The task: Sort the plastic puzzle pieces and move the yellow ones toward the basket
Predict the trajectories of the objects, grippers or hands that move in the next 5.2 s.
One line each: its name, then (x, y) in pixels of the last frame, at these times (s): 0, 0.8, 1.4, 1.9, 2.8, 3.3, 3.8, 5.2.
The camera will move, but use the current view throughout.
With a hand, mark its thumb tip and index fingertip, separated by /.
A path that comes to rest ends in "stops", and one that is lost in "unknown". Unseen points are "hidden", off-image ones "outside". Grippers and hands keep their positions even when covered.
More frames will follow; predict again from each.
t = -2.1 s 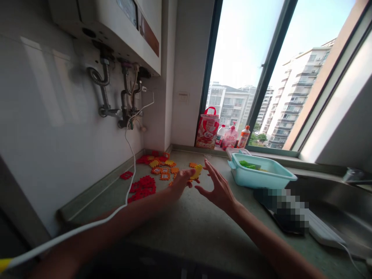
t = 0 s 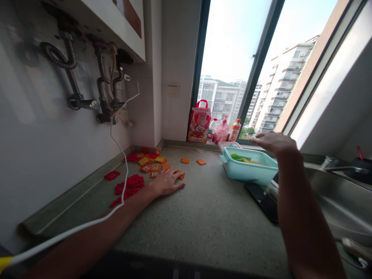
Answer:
grey puzzle piece: hidden hidden hidden (174, 177) (191, 189) (240, 132) (248, 159) (250, 160)
orange puzzle piece: (180, 175) (161, 197) stops
left hand: (185, 184)/(184, 175) (162, 172)/(162, 169) (159, 167)/(157, 168) (178, 181)/(178, 179) (178, 175)/(174, 176) (161, 162)/(156, 161) (137, 161)/(138, 161) (150, 163)/(142, 160)

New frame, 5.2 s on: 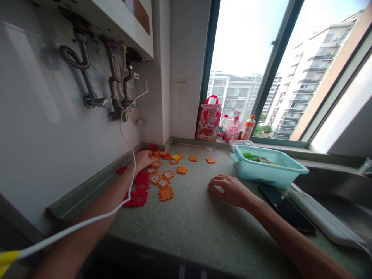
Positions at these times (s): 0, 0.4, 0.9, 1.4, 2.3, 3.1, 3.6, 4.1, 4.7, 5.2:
yellow puzzle piece: hidden (169, 163) (199, 192) (199, 192) (199, 192) (199, 192) (199, 192) (201, 194) (201, 189) (201, 189)
yellow puzzle piece: hidden hidden hidden hidden (155, 153) (155, 156) (197, 185) (197, 187) (201, 188) (201, 188)
yellow puzzle piece: (176, 157) (176, 157) (176, 157) (176, 157) (176, 157) (176, 157) (176, 157) (179, 157) (189, 153) (203, 181)
left hand: (158, 160)/(151, 157) (172, 166)/(168, 161) unknown
right hand: (213, 189)/(208, 188) (214, 189)/(209, 186) (201, 204)/(193, 192) (203, 199)/(198, 194) (203, 200)/(197, 192) (204, 199)/(197, 192) (208, 186)/(203, 183) (201, 195)/(197, 190) (207, 187)/(201, 171) (204, 187)/(200, 178)

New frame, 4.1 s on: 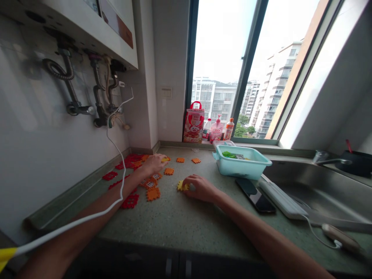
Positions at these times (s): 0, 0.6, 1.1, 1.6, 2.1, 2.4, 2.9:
yellow puzzle piece: (182, 188) (186, 187) (186, 187) (187, 186) (207, 153) (242, 130) (244, 156)
yellow puzzle piece: (182, 185) (186, 185) (186, 185) (187, 185) (207, 153) (242, 129) (244, 156)
yellow puzzle piece: (166, 159) (174, 155) (187, 179) (188, 185) (208, 152) (242, 128) (244, 155)
left hand: (168, 162)/(167, 159) (174, 156)/(172, 159) (186, 181)/(181, 182) (183, 192)/(182, 186) (179, 194)/(182, 181) (178, 193)/(180, 183) (178, 193)/(179, 186)
right hand: (186, 192)/(183, 188) (191, 184)/(186, 170) (188, 185)/(185, 176) (189, 192)/(187, 184) (208, 158)/(207, 151) (237, 135)/(243, 131) (242, 142)/(249, 143)

